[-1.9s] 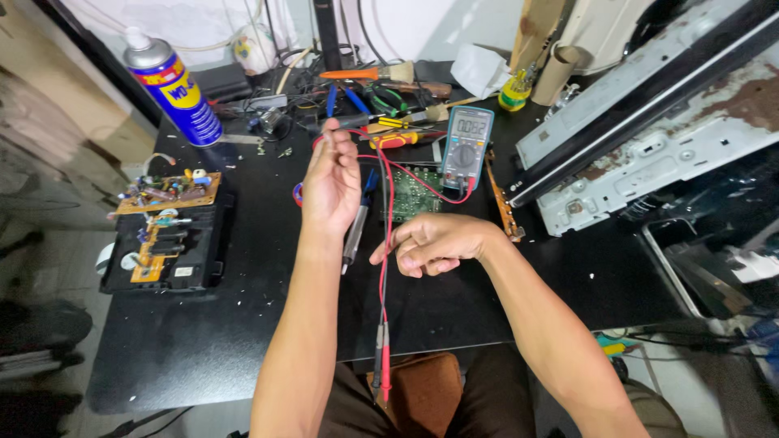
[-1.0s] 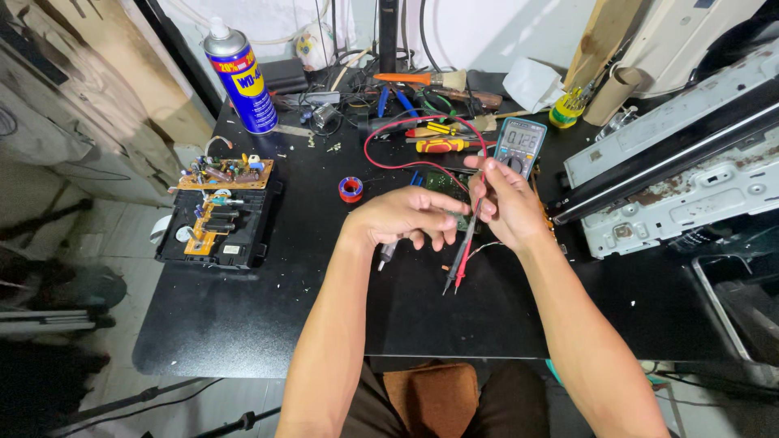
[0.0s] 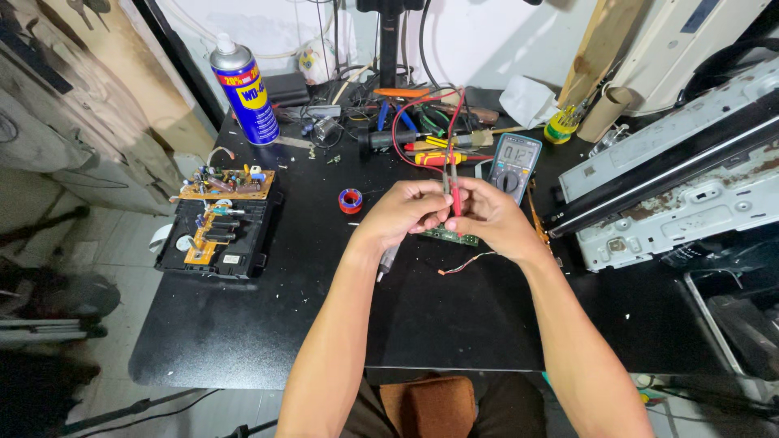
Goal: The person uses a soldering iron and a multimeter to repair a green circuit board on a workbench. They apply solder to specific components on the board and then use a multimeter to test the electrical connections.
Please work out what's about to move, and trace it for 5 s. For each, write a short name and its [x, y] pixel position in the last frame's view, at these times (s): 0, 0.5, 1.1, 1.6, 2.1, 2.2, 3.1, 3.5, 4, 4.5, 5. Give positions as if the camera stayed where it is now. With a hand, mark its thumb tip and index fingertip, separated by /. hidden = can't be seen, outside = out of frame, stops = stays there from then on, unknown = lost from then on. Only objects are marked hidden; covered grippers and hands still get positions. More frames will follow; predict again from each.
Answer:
red and black multimeter probes: [452, 195] [468, 188] [459, 150] [456, 150] [458, 164] [457, 164] [470, 162] [473, 162] [471, 165] stops
left hand: [448, 200]/[449, 209] [438, 179]/[453, 168] [412, 153]/[419, 143] [410, 154]/[414, 143] [419, 158]/[420, 145] [411, 155]/[408, 143] [425, 163]/[423, 150] [419, 162]/[422, 147] [426, 168]/[423, 149] stops
right hand: [450, 226]/[447, 186] [455, 203]/[454, 174] [454, 152]/[458, 143] [454, 155]/[463, 138] [461, 160]/[453, 148] [463, 159]/[456, 148] [473, 159]/[471, 145] stops

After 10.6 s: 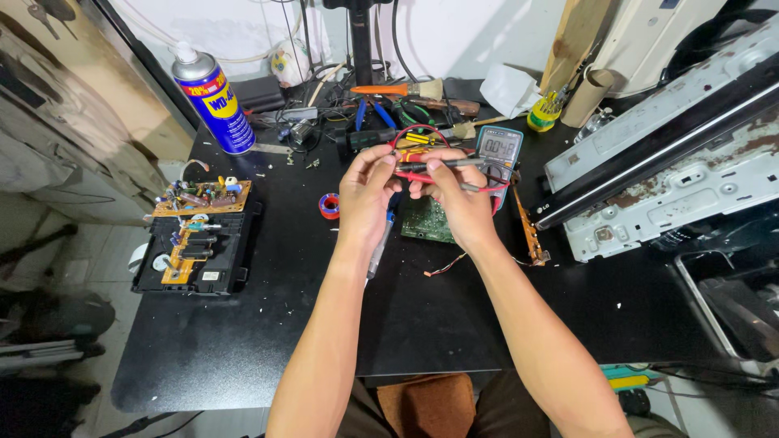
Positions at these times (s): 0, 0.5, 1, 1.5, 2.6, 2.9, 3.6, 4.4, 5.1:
right hand: [435, 162]/[426, 156] [430, 167]/[420, 155] [442, 161]/[434, 147] [438, 163]/[430, 149] [447, 157]/[437, 145] [446, 157]/[437, 144] [444, 159]/[435, 144] [444, 160]/[432, 145] [444, 162]/[431, 151]

